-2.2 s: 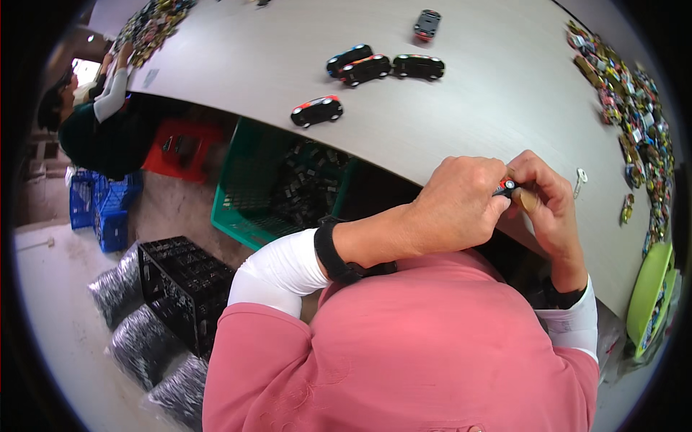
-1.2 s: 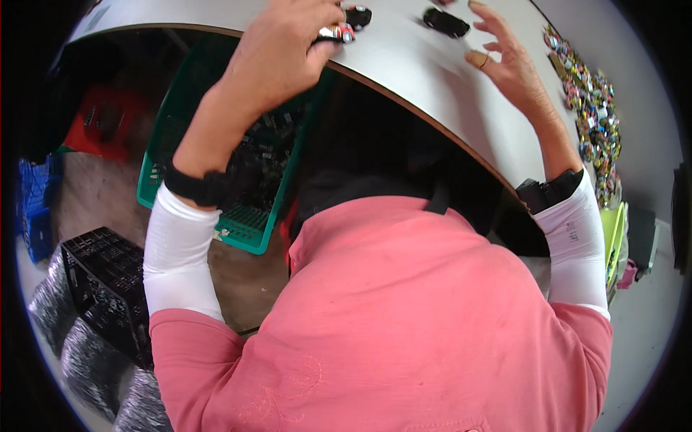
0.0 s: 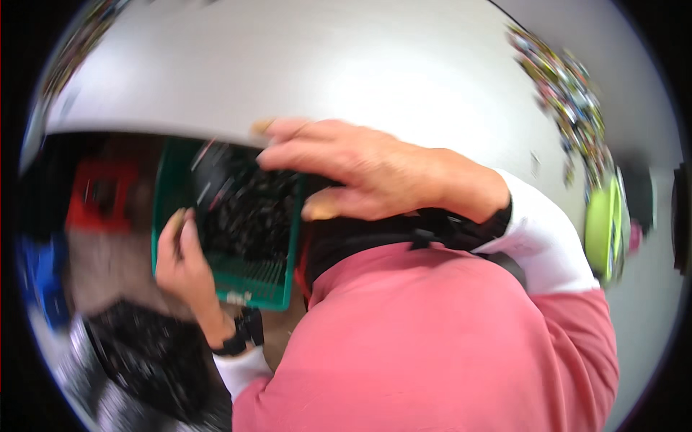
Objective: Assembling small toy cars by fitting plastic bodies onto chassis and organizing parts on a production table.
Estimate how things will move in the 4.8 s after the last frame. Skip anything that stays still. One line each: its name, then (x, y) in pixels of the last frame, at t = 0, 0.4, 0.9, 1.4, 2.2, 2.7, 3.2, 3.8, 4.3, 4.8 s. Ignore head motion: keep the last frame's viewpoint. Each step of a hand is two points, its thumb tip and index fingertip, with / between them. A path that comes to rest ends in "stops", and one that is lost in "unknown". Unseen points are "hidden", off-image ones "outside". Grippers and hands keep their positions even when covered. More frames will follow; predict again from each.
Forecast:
left hand: (185, 223)/(181, 211) (356, 121)/(357, 121) (483, 137)/(486, 133) (517, 157)/(537, 131) (496, 121)/(527, 119) (497, 121)/(528, 119) (495, 130)/(526, 129) (494, 117)/(527, 127) (485, 109)/(517, 120) (456, 120)/(489, 111)
right hand: (319, 210)/(268, 163) (585, 227)/(586, 220) (442, 318)/(442, 316) (404, 298)/(396, 283) (385, 275)/(373, 277) (377, 274)/(369, 279) (385, 279)/(371, 278) (395, 280)/(383, 280) (394, 280)/(390, 276) (423, 277)/(424, 273)

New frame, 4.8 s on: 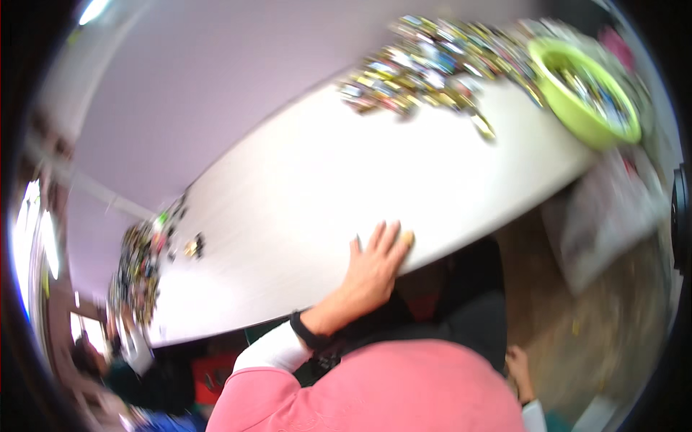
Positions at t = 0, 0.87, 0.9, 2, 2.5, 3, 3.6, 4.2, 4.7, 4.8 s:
left hand: (387, 272)/(407, 235) (373, 282)/(367, 244) (374, 280)/(368, 242) (365, 289)/(368, 248) (354, 280)/(360, 241) (344, 274)/(350, 236) (361, 265)/(356, 222) (394, 278)/(388, 230) (412, 287)/(401, 244) (412, 283)/(397, 238)
right hand: (505, 357)/(505, 353) (473, 282)/(464, 274) (469, 283)/(460, 275) (459, 266)/(459, 248) (483, 299)/(485, 299) (489, 311)/(489, 309) (492, 287)/(491, 282) (475, 186)/(474, 176) (391, 202)/(385, 193) (412, 213)/(408, 204)

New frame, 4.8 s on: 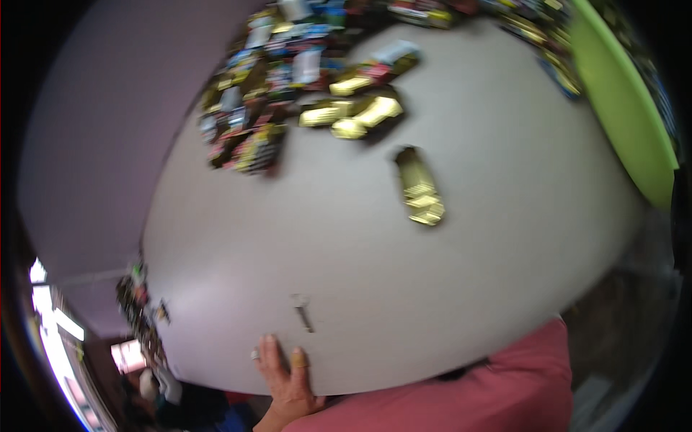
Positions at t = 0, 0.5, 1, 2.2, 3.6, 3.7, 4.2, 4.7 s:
blue plastic crate: hidden (530, 254) (508, 235) (518, 292) (557, 383) stops
lime green plastic basin: (629, 103) (629, 103) (629, 103) (629, 103) (629, 103) (629, 103) (632, 63) hidden
left hand: (332, 383)/(304, 349) (314, 366)/(291, 335) (298, 355)/(287, 327) (290, 363)/(285, 333) (327, 356)/(310, 320) (331, 355)/(309, 318) (344, 355)/(324, 320) (347, 358)/(329, 323)
right hand: (375, 215)/(370, 200) (424, 272)/(428, 254) (492, 312)/(490, 301) (526, 339)/(530, 333) (539, 282)/(538, 291) (606, 238)/(597, 241) unknown

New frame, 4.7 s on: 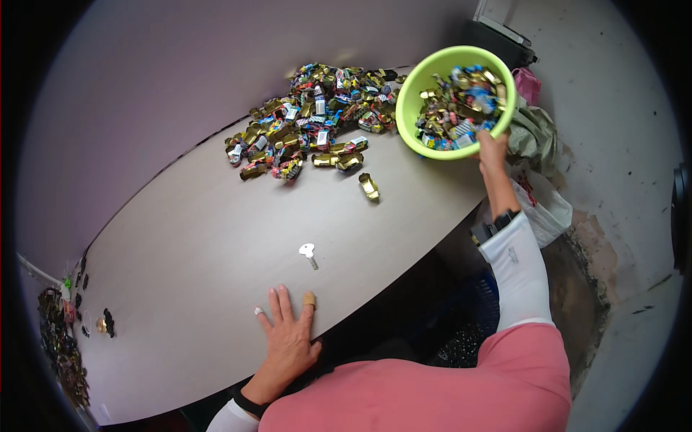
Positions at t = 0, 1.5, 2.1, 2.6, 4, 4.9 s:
blue plastic crate: (460, 324) (460, 324) (460, 324) (460, 324) (487, 338) (522, 323)
lime green plastic basin: (455, 103) (410, 44) (572, 167) (515, 356) (484, 380) (463, 353)
left hand: (317, 341)/(308, 297) (337, 248)/(330, 214) (325, 250)/(326, 216) (325, 237)/(322, 209) (428, 310)/(421, 304) (466, 289)/(465, 282)
right hand: (480, 129)/(492, 121) (445, 72)/(454, 56) (586, 200)/(598, 193) (514, 391)/(523, 389) (470, 399)/(486, 405) (450, 369)/(458, 367)

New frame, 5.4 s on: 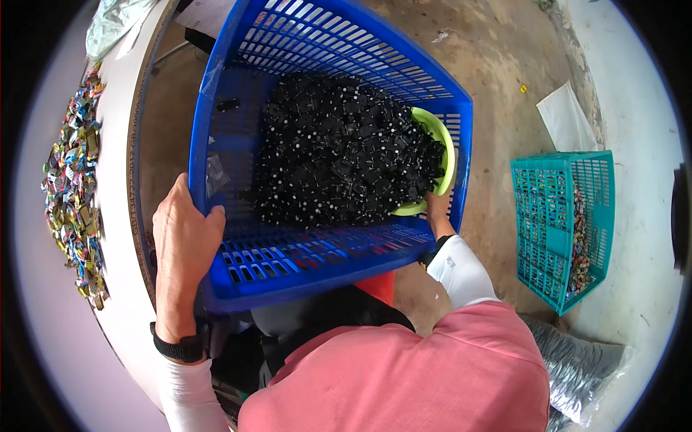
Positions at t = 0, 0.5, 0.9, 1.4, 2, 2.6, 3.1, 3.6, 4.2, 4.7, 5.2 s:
blue plastic crate: (330, 153) (309, 157) (380, 151) (505, 310) stops
lime green plastic basin: (422, 162) (407, 176) (398, 165) (406, 180) outside (77, 347) (65, 354) hidden hidden hidden (558, 306)
black toy car chassis: hidden hidden hidden hidden hidden hidden outside outside (197, 429) outside outside
left hand: (208, 206)/(200, 190) (198, 211)/(197, 197) (281, 204)/(281, 196) (280, 249)/(285, 237) outside (178, 411)/(158, 409) (182, 428)/(174, 422) outside (200, 424)/(191, 425) unknown
right hand: (426, 192)/(437, 181) (440, 213)/(438, 204) (455, 211)/(452, 200) (486, 221)/(485, 206) outside unknown

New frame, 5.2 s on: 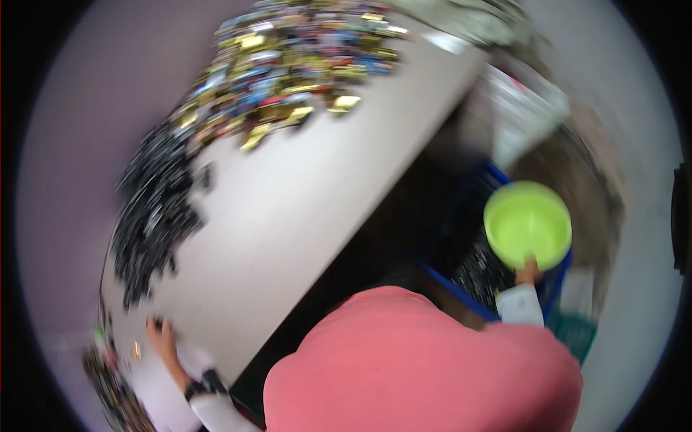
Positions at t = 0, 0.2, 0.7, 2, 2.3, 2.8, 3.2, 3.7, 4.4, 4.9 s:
lime green plastic basin: (528, 226) (486, 280) (444, 259) stops
black toy car chassis: (158, 323) (164, 309) (166, 318) (178, 326) (179, 328) (204, 281) (241, 234) (227, 227) (230, 239) (231, 235)
blue and gold toy car body: hidden hidden hidden hidden hidden (312, 110) (290, 127) (259, 204) (251, 219) (249, 213)
left hand: (167, 320)/(155, 312) (173, 307)/(162, 302) (173, 315)/(163, 309) (186, 331)/(172, 317) (185, 333)/(171, 317) (213, 275)/(204, 256) (239, 230)/(242, 215) (255, 220)/(241, 208) (242, 228)/(236, 206) (240, 219)/(234, 202)
right hand: (529, 251)/(530, 249) (510, 281)/(511, 278) (515, 227)/(517, 224) (351, 140)/(344, 139) (346, 143)/(340, 141) (316, 118)/(308, 111) (295, 122)/(283, 114) (262, 186)/(256, 174) (258, 210)/(255, 203) (253, 213)/(248, 200)

